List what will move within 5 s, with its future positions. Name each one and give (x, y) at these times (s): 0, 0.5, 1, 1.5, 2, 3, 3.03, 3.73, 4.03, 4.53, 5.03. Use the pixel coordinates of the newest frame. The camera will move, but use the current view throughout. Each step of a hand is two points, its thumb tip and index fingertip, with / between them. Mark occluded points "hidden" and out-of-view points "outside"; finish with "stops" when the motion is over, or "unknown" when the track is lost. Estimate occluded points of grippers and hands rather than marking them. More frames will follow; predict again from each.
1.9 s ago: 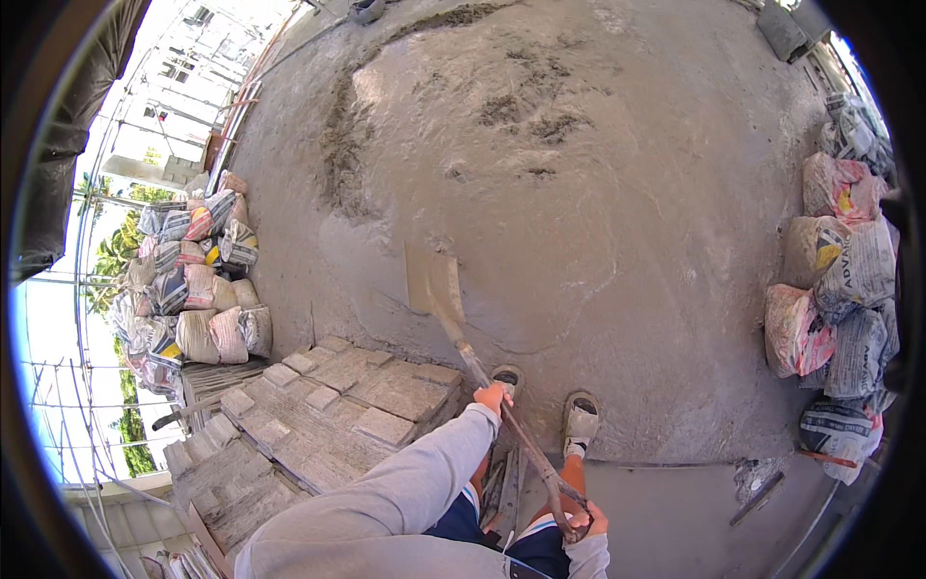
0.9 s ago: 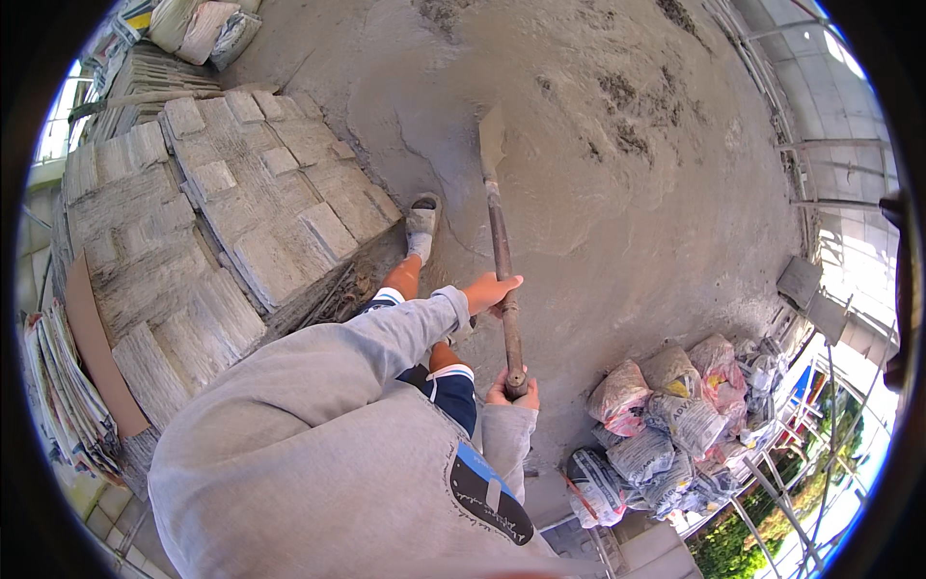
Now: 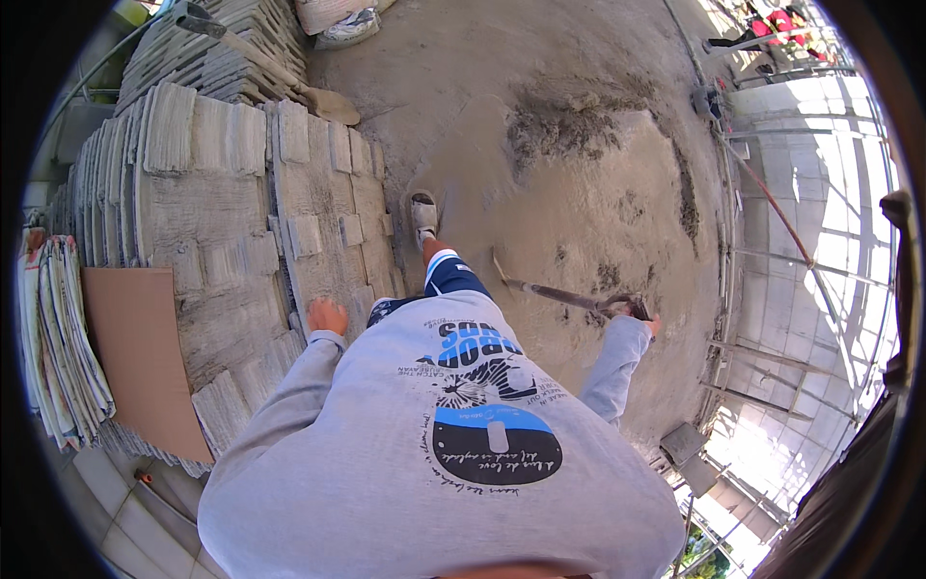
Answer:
square-bladed D-handle shovel: (557, 295) (623, 225) (609, 102) (607, 91) (608, 19) outside (459, 8) (412, 74) (474, 80) (526, 57) (422, 65)
left hand: (339, 307)/(332, 306) (302, 185)/(285, 165) (294, 217)/(283, 191) (329, 21)/(330, 25) outside (465, 40)/(465, 35) (451, 41)/(453, 35) (399, 80)/(399, 78) (470, 105)/(473, 101) (531, 80)/(534, 75) (426, 91)/(430, 89)
right hand: (658, 314)/(646, 310) (758, 193)/(755, 206) (691, 117)/(697, 124) (658, 119)/(666, 129) (607, 20)/(615, 34) outside outside (340, 2)/outside (418, 7)/(412, 10) outside outside

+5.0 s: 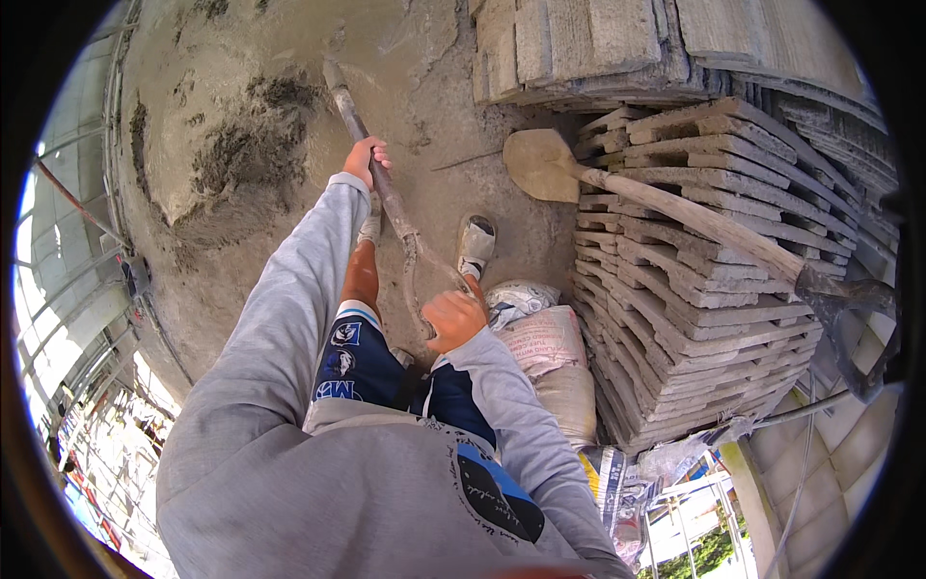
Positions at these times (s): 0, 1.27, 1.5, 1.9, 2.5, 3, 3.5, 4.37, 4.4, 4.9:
square-bladed D-handle shovel: (379, 177) (329, 86) (241, 119) (233, 150) (460, 193) (340, 31) (221, 116) (429, 134) (433, 118) outside
left hand: (384, 148)/(377, 151) (349, 74)/(346, 76) (259, 100)/(254, 105) (244, 125)/(239, 134) (473, 193)/(475, 200) (362, 34)/(361, 35) (230, 110)/(225, 117) (443, 133)/(443, 139) (447, 119)/(448, 124) outside
right hand: (432, 336)/(435, 321) (409, 147)/(419, 146) (301, 192)/(310, 185) (351, 304)/(354, 298) (524, 388)/(533, 384) (415, 50)/(424, 52) (267, 189)/(272, 169) (445, 321)/(458, 319) (457, 298)/(469, 296) outside

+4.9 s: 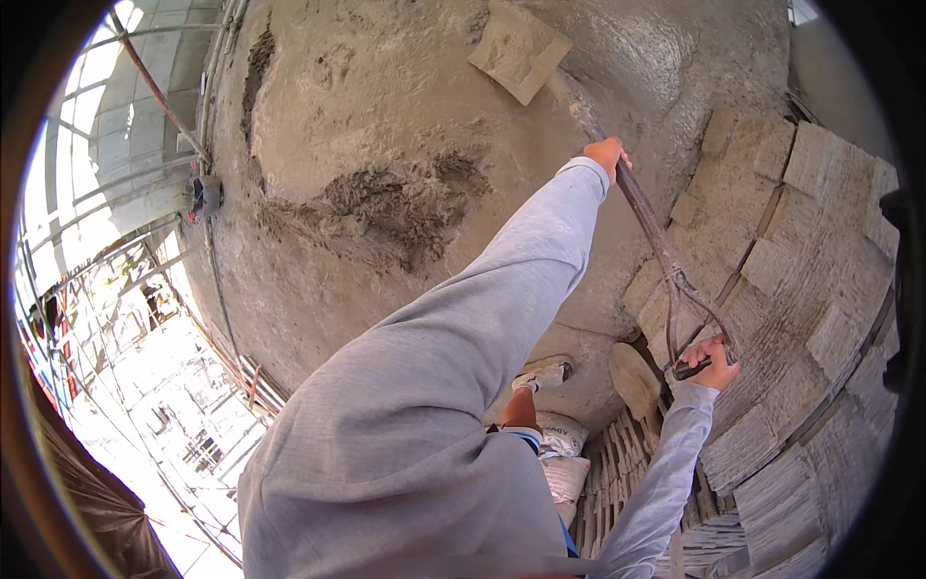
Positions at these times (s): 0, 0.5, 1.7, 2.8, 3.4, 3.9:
square-bladed D-handle shovel: (616, 169) (428, 262) (574, 274) (528, 438) (422, 348) (348, 325)
left hand: (613, 146)/(615, 149) (416, 216)/(411, 225) (578, 234)/(578, 238) (544, 430)/(538, 432) (440, 337)/(436, 337) (364, 313)/(361, 315)
right hand: (709, 342)/(713, 344) (527, 400)/(535, 397) (620, 445)/(624, 447) (533, 554)/(533, 557) (445, 475)/(448, 477) (372, 475)/(372, 476)

